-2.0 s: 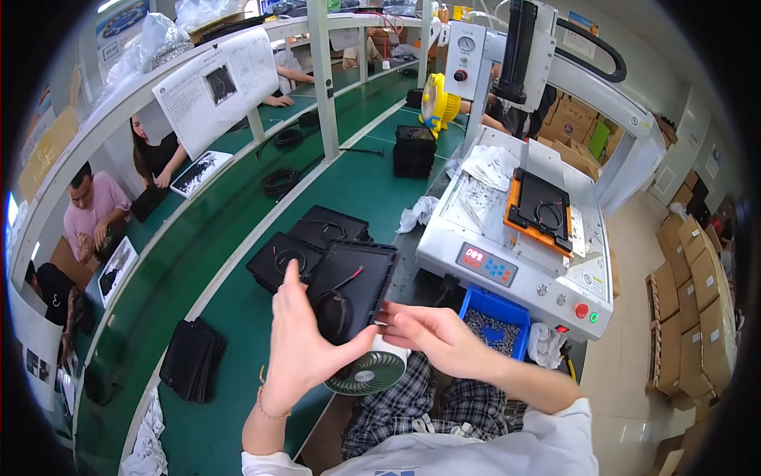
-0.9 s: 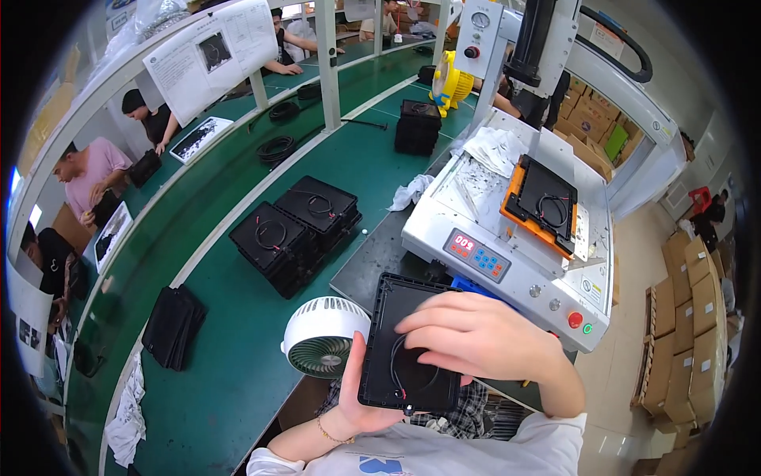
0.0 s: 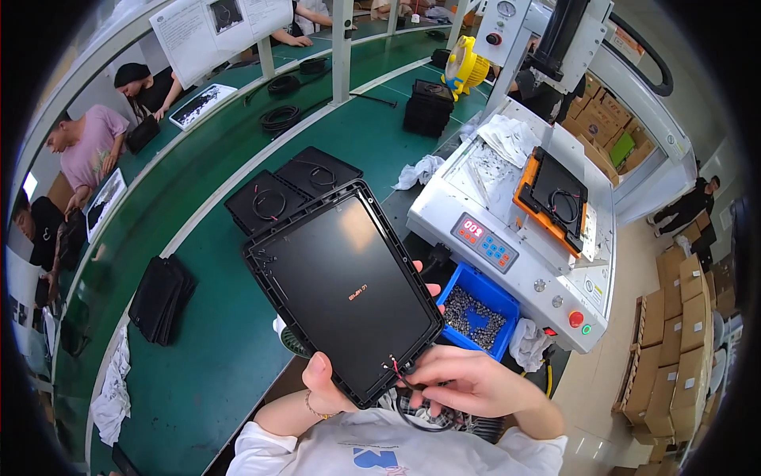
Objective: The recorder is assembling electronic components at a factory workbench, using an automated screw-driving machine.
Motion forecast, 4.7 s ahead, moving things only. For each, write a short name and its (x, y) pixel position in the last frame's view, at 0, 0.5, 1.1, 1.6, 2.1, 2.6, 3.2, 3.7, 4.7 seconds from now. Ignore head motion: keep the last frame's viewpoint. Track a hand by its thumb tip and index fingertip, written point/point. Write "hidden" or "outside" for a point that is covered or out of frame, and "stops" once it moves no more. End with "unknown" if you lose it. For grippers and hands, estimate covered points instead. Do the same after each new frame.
black panel with cable: (345, 292) (353, 302) (355, 301) (353, 310) (352, 320) (176, 379) (156, 401) stops
left hand: (314, 348)/(394, 252) (347, 359)/(397, 266) (363, 368)/(408, 270) (350, 367)/(401, 286) (378, 396)/(405, 321) (162, 412)/(175, 363) (139, 429)/(154, 416) (191, 259)/(198, 254) (218, 236)/(212, 230)
right hand: (431, 396)/(410, 386) (416, 387)/(413, 382) (412, 383)/(410, 378) (407, 379)/(404, 379) (404, 377)/(402, 376) (369, 367)/(360, 355) (371, 365)/(368, 365) (431, 374)/(419, 370) (566, 343)/(585, 332)

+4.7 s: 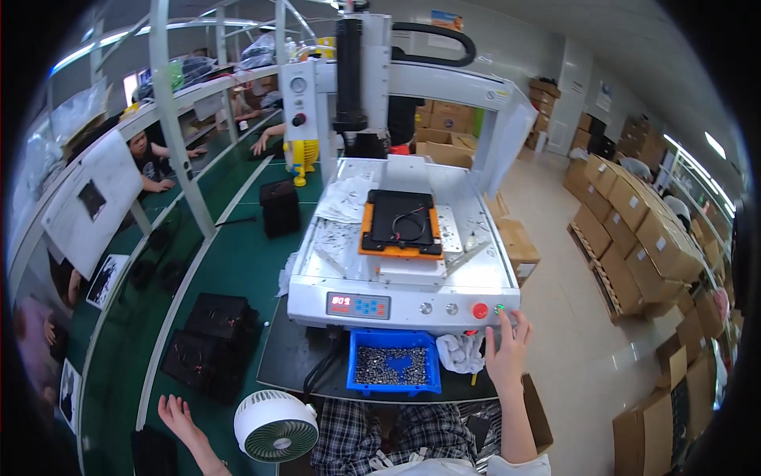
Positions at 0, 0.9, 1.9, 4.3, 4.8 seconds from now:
stack of black panels: (200, 363) (200, 363) (200, 363) (177, 408) (180, 407)
left hand: (169, 396)/(163, 393) (183, 376)/(184, 384) (192, 393)/(189, 386) (150, 410)/(166, 425) (152, 408)/(167, 423)
right hand: (491, 331)/(501, 311) (457, 364)/(462, 349) (222, 278)/(243, 287) unknown

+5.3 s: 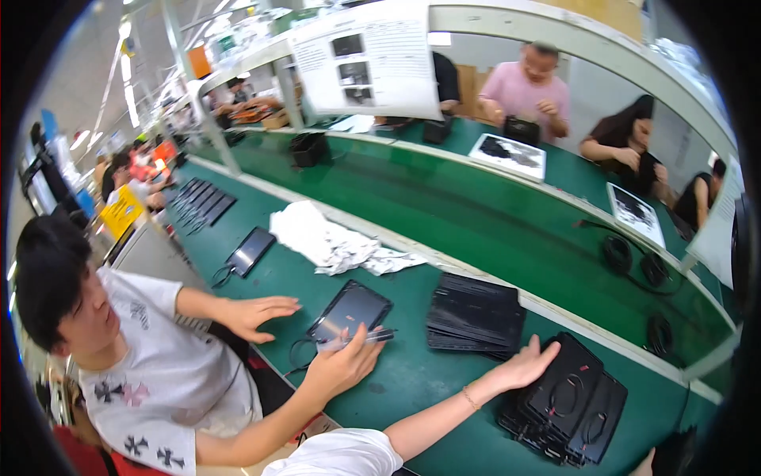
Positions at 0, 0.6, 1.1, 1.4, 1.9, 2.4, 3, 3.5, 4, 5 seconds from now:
black panel with cable: hidden (670, 437) (652, 428) (654, 434) (663, 430) outside outside outside outside outside
stack of black panels: hidden (650, 449) (631, 439) (633, 446) stops
left hand: (554, 343)/(532, 342) (540, 330)/(536, 335) (551, 334)/(547, 351) (555, 340)/(546, 348) (565, 353)/(548, 336) outside outside outside outside outside

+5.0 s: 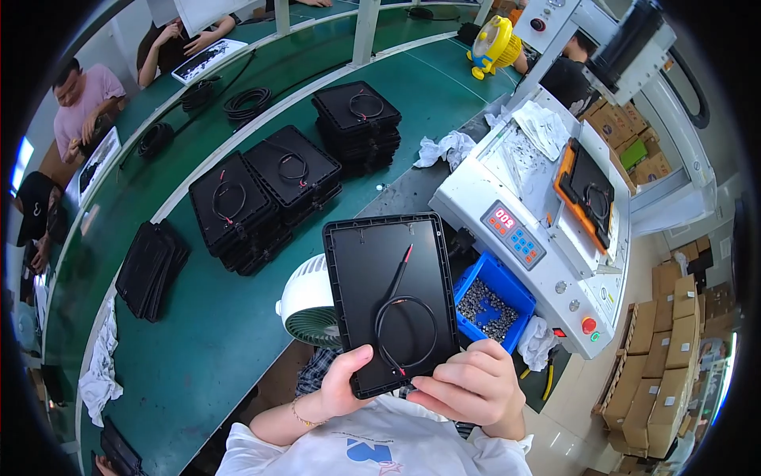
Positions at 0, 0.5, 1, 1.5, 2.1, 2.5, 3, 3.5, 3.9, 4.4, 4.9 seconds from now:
black panel with cable: (391, 303) (396, 304) (222, 203) stops
black panel with cable: (356, 106) (356, 106) (356, 106) (356, 106) (356, 108) (354, 87) (422, 246) (448, 297) (447, 296) (472, 296) (612, 322)
left hand: (354, 346)/(400, 334) (358, 336)/(403, 330) (197, 230)/(185, 201) (209, 217)/(193, 207) (345, 118)/(327, 128) (334, 92)/(332, 100) (377, 332)/(352, 241) (420, 370)/(414, 300) (420, 366)/(411, 298) (443, 374)/(433, 316) (566, 292)/(559, 283)
right hand: (419, 392)/(423, 382) (422, 386)/(424, 380) (509, 331)/(522, 316) (483, 332)/(483, 319) (487, 321)/(489, 317) (517, 311)/(518, 307) (506, 357)/(514, 346) (459, 385)/(471, 370) (466, 382)/(472, 369) (479, 378)/(561, 280) (588, 364)/(640, 309)

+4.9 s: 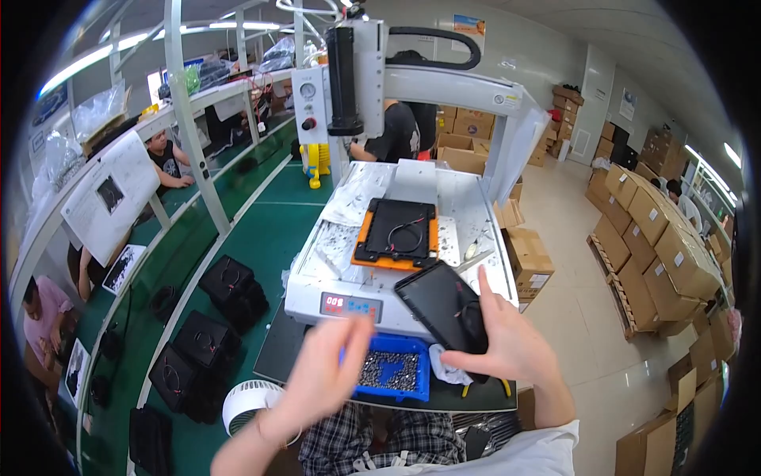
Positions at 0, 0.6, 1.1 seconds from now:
black panel with cable: (449, 313) (545, 315) (445, 234)
black panel with cable: (398, 230) (402, 226) (334, 198)
left hand: (365, 328)/(368, 323) (428, 239)/(374, 210) (358, 207)/(296, 182)
right hand: (447, 360)/(489, 275) (536, 340)/(577, 288) (426, 251)/(482, 210)

